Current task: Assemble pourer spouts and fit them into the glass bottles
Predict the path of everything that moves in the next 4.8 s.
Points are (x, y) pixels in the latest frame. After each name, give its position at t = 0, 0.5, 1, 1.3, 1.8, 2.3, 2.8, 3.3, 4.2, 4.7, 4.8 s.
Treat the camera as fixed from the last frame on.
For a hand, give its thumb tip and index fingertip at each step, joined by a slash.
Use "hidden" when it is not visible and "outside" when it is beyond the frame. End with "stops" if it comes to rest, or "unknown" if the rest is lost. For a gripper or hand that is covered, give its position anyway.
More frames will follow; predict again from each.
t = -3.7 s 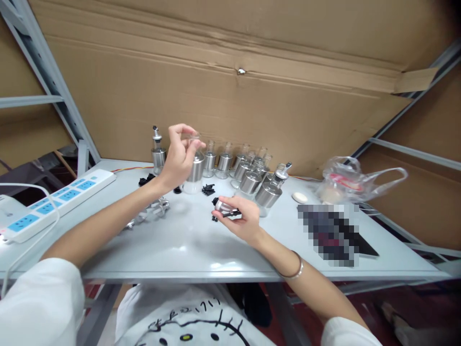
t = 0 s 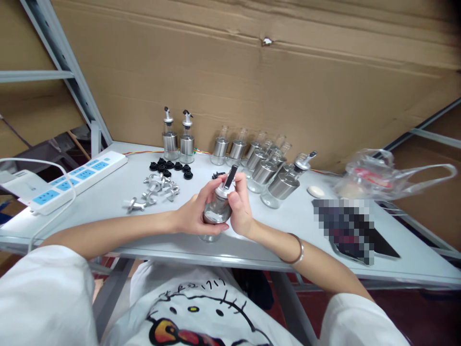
silver pourer spout with black lever and stopper: (225, 186) (225, 187) (225, 188) (224, 187) (223, 188) (222, 194) (225, 178) (217, 121) (207, 126) stops
glass bottle with steel sleeve: (215, 212) (216, 213) (216, 213) (215, 213) (214, 214) (212, 217) (214, 213) (212, 154) (203, 150) stops
left hand: (223, 230)/(218, 180) (223, 230)/(217, 179) (223, 229)/(218, 180) (223, 230)/(218, 181) (225, 229)/(221, 183) (224, 231)/(220, 191) (223, 231)/(214, 173) (218, 200)/(200, 172) (223, 215)/(228, 204) (222, 253)/(230, 260) (223, 255)/(233, 263)
right hand: (229, 193)/(222, 184) (230, 194)/(223, 185) (230, 194)/(223, 184) (228, 194)/(224, 185) (211, 205)/(223, 187) (214, 209)/(224, 195) (222, 188)/(230, 177) (215, 120)/(216, 119) (205, 140)/(209, 128) (191, 213)/(181, 210) (182, 208)/(172, 202)

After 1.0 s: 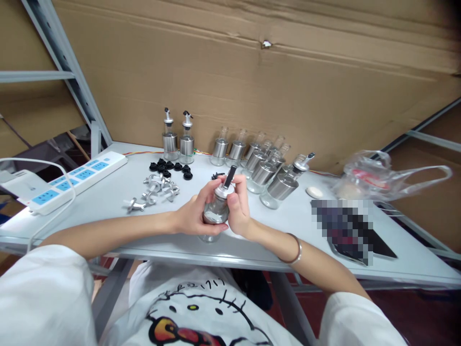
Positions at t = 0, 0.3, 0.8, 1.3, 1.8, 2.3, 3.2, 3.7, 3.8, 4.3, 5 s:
silver pourer spout with black lever and stopper: (225, 187) (224, 187) (224, 188) (222, 193) (226, 178) (217, 122) (207, 127) stops
glass bottle with steel sleeve: (215, 212) (215, 213) (214, 214) (212, 216) (214, 212) (212, 155) (203, 150) stops
silver spout body: hidden hidden hidden hidden hidden hidden hidden hidden hidden (174, 192) (190, 207)
left hand: (222, 229)/(218, 180) (222, 230)/(218, 181) (225, 228)/(221, 183) (223, 231)/(219, 190) (222, 231)/(214, 173) (218, 200)/(200, 172) (223, 215)/(227, 204) (221, 253)/(229, 260) (222, 255)/(232, 263) (222, 252)/(233, 257) (224, 250)/(233, 252)
right hand: (230, 194)/(223, 184) (227, 194)/(224, 185) (211, 205)/(223, 187) (214, 208)/(224, 195) (222, 188)/(230, 177) (215, 121)/(216, 120) (205, 140)/(209, 128) (191, 213)/(181, 209) (182, 208)/(172, 202) (173, 191)/(177, 191) (193, 206)/(195, 209)

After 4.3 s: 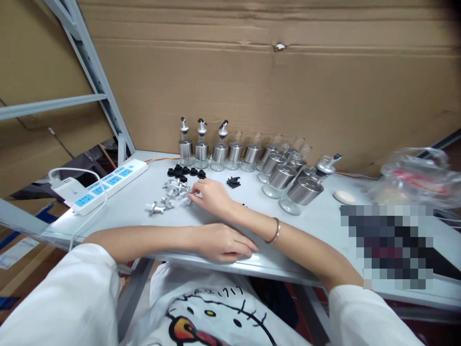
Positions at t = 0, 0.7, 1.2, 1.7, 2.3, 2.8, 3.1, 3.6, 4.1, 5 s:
silver spout body: (190, 196) (206, 211) (223, 205) (227, 206) (226, 209) (225, 209) (225, 208) (228, 209) stops
small black spout cap: hidden hidden hidden hidden hidden (246, 207) (246, 203) (235, 203) stops
left hand: (240, 258)/(252, 264) (242, 256)/(251, 258) (229, 214)/(238, 229) (238, 215)/(228, 225) (234, 224)/(219, 225) (231, 222)/(219, 222) (232, 222)/(220, 223) (233, 223)/(221, 228) stops
right hand: (190, 195)/(193, 195) (209, 210)/(211, 213) (231, 212)/(230, 211) (232, 211)/(231, 211) (246, 198)/(240, 200) (252, 209)/(249, 210) (249, 207)/(247, 207) (236, 204)/(234, 204) (238, 205)/(230, 205) (238, 209)/(230, 207)

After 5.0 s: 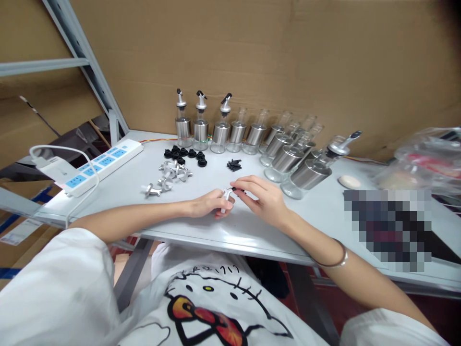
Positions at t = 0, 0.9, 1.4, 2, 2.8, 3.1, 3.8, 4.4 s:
silver spout body: (227, 194) (226, 195) (227, 195) (227, 194) (226, 195) (226, 195) (224, 199) (227, 206)
small black spout cap: (233, 188) (234, 189) (234, 189) (234, 189) (232, 191) (232, 192) (229, 198) hidden
right hand: (238, 192)/(230, 189) (238, 191)/(232, 190) (238, 191)/(234, 192) (238, 190)/(235, 193) (235, 193)/(236, 198) (235, 193)/(235, 200) (233, 200)/(232, 206) (230, 200)/(228, 203)

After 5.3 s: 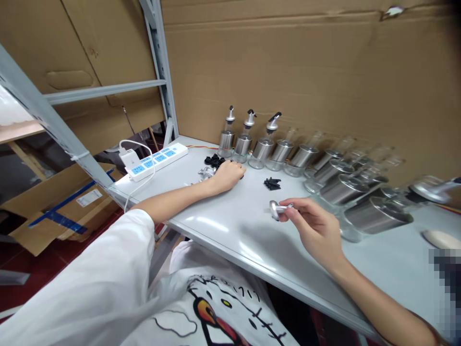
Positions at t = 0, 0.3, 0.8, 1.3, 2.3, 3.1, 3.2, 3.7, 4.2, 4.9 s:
silver spout body: (277, 210) (281, 200) (286, 194) (288, 197) (276, 203) (280, 205) (278, 206) (267, 210) (267, 216) (264, 217)
black rubber stopper: (241, 175) (251, 175) (266, 189) (266, 192) (268, 198) (275, 202) (273, 203) (265, 208) (266, 214) (263, 215)
left hand: (238, 173)/(238, 175) (246, 174)/(247, 176) (260, 188)/(256, 187) (263, 191)/(254, 189) (265, 203)/(260, 192) (267, 210)/(267, 198) (267, 209)/(265, 197) (266, 215)/(261, 210) (258, 218)/(262, 222) (260, 222)/(256, 222)
right hand: (285, 208)/(281, 208) (287, 205)/(288, 204) (290, 200)/(290, 196) (294, 202)/(292, 198) (283, 211)/(279, 209) (287, 212)/(282, 208) (288, 213)/(279, 211) (273, 216)/(269, 218) (268, 217)/(267, 225) (268, 223)/(268, 226)

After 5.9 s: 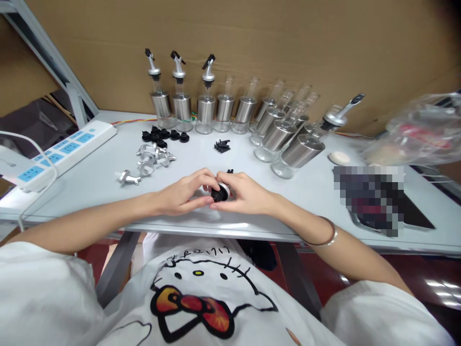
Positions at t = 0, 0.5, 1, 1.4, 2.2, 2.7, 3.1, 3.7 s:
silver spout body: (225, 190) (222, 182) (216, 184) (211, 186) (215, 199) (213, 201) (212, 208) (211, 214)
black rubber stopper: (219, 194) (217, 186) (213, 187) (216, 193) (217, 191) (214, 193) (213, 200) (212, 206)
left hand: (211, 199)/(218, 191) (213, 184)/(216, 177) (214, 190)/(215, 180) (219, 195)/(216, 187) (216, 190)/(219, 178) (214, 191)/(219, 178) (211, 199)/(226, 180) (213, 205)/(228, 181)
right hand: (208, 208)/(221, 193) (211, 195)/(210, 196) (215, 186)/(212, 194) (217, 196)/(212, 203) (214, 187)/(209, 201) (212, 192)/(210, 193) (211, 200)/(213, 195) (212, 207)/(214, 200)

